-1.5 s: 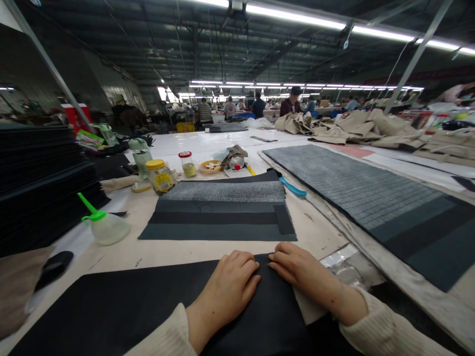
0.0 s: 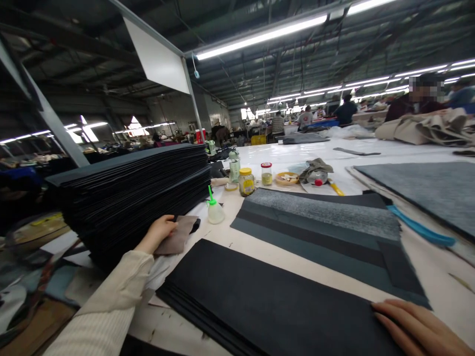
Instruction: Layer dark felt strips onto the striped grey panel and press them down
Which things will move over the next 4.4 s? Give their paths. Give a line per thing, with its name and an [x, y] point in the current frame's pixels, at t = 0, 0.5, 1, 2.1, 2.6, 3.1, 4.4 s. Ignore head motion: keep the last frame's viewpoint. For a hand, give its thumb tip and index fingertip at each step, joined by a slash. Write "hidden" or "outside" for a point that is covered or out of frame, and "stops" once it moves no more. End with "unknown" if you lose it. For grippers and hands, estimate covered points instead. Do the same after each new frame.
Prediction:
brown cloth piece with pale backing: [177, 235] [189, 229] [274, 272] [311, 269] [317, 268] [322, 265] outside
left hand: [177, 222]/[174, 218] [189, 215]/[186, 208] [312, 301]/[334, 294] [365, 305]/[374, 315] [369, 303]/[383, 314] [364, 293]/[377, 304] outside

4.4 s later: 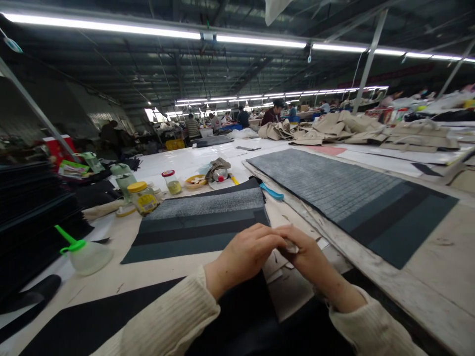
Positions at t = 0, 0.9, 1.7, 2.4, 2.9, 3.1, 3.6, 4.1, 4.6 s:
brown cloth piece with pale backing: [284, 253] [304, 226] stops
dark grey striped panel with black reverse: [197, 225] [195, 224] outside [188, 289] [210, 289] [203, 282] [208, 274] [204, 281] [198, 291]
left hand: [272, 243]/[284, 245] [238, 218]/[240, 222] outside [240, 244]/[244, 223] [257, 250]/[265, 243] [272, 239]/[276, 243] [276, 249]/[278, 252] [273, 248]/[275, 248] [261, 251]/[263, 255]
right hand: [280, 243]/[273, 230] [255, 239]/[251, 236] [254, 235]/[250, 228] [256, 256]/[248, 250] [283, 256]/[278, 254] [283, 257]/[278, 258] [283, 256]/[279, 259] [281, 254]/[273, 236] [280, 256]/[269, 256]

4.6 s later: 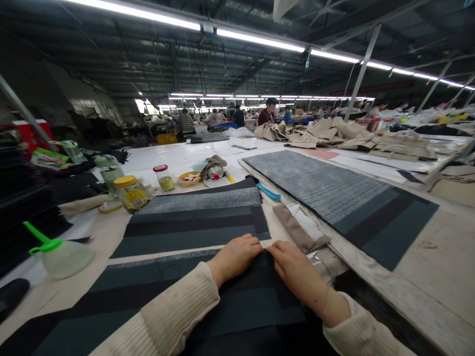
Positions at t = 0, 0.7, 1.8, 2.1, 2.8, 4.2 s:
dark grey striped panel with black reverse: [193, 297] [187, 303] [181, 309] [174, 311] [161, 316] [158, 318]
left hand: [258, 252]/[261, 257] [241, 257]/[243, 260] [203, 266]/[209, 266] [181, 267]/[191, 267] [160, 274]/[167, 275] [90, 289]/[107, 288]
right hand: [277, 258]/[266, 258] [257, 258]/[250, 263] [217, 264]/[215, 271] [208, 266]/[207, 271] [176, 272]/[176, 277] [121, 286]/[122, 290]

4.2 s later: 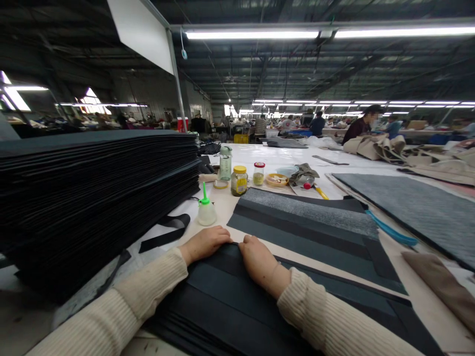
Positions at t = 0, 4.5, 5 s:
dark grey striped panel with black reverse: [271, 295] [274, 303] [283, 312]
left hand: [226, 241]/[232, 245] outside/[329, 342] outside

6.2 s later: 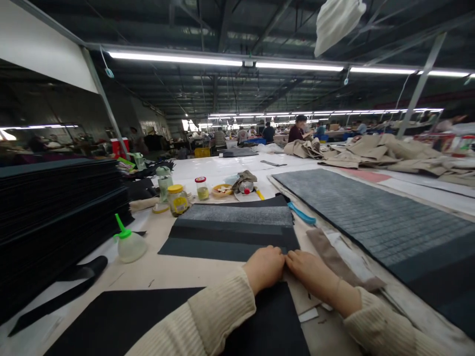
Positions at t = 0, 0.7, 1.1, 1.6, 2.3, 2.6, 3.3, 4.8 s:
dark grey striped panel with black reverse: [230, 232] [229, 233] hidden hidden [230, 293] [234, 293] [243, 285] [210, 305]
left hand: [282, 268]/[279, 266] [271, 235]/[272, 245] unknown
right hand: [295, 264]/[289, 269] [284, 256]/[280, 255] [282, 261]/[276, 249] [292, 252]/[282, 250] [303, 276]/[297, 252] [311, 283]/[304, 279] [312, 283]/[304, 282] [283, 274]/[281, 277]

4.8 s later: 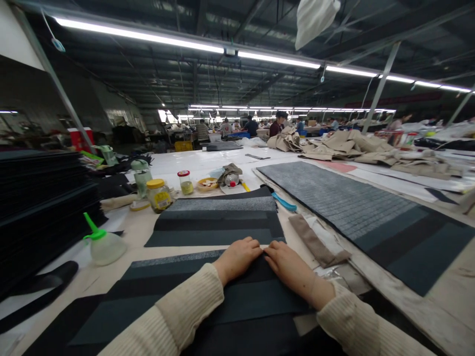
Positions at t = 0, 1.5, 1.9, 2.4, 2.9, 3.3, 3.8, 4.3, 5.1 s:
dark grey striped panel with black reverse: [200, 292] [193, 303] [189, 302] [183, 303] [179, 307] [185, 305] [189, 301] [194, 294] [179, 305]
left hand: [259, 256]/[260, 257] [210, 265]/[213, 265] [192, 266]/[197, 266] [171, 271]/[178, 270] [151, 274]/[160, 273] [136, 275]/[147, 275] [115, 281]/[130, 279] [101, 290]/[118, 287] [72, 273]/[86, 270]
right hand: [269, 256]/[267, 259] [224, 264]/[220, 268] [211, 266]/[208, 271] [192, 269]/[192, 274] [177, 270]/[175, 276] [168, 272]/[164, 279] [149, 277]/[147, 283] [128, 283]/[127, 290] [192, 260]/[197, 261]

